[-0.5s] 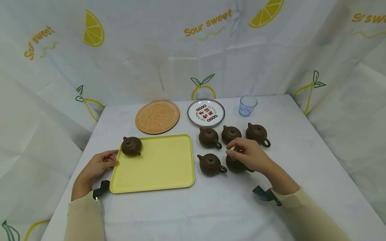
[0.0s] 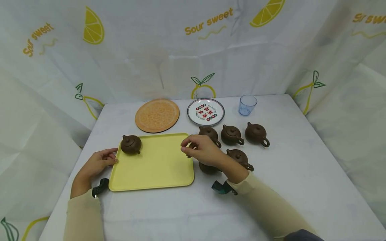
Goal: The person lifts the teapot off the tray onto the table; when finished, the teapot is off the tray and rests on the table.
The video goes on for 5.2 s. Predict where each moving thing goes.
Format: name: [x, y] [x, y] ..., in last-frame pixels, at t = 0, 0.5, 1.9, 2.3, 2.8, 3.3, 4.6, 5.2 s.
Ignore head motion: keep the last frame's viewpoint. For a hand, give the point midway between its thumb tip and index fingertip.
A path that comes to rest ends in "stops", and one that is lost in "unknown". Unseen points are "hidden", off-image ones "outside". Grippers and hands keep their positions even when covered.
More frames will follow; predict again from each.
small brown clay teapot: [131, 145] [131, 145] [132, 146] [135, 145] [143, 136] [170, 134] [234, 137] [255, 148]
right hand: [186, 149] [158, 152] [144, 146] [149, 145] [158, 137] [186, 134] [254, 141] [276, 154]

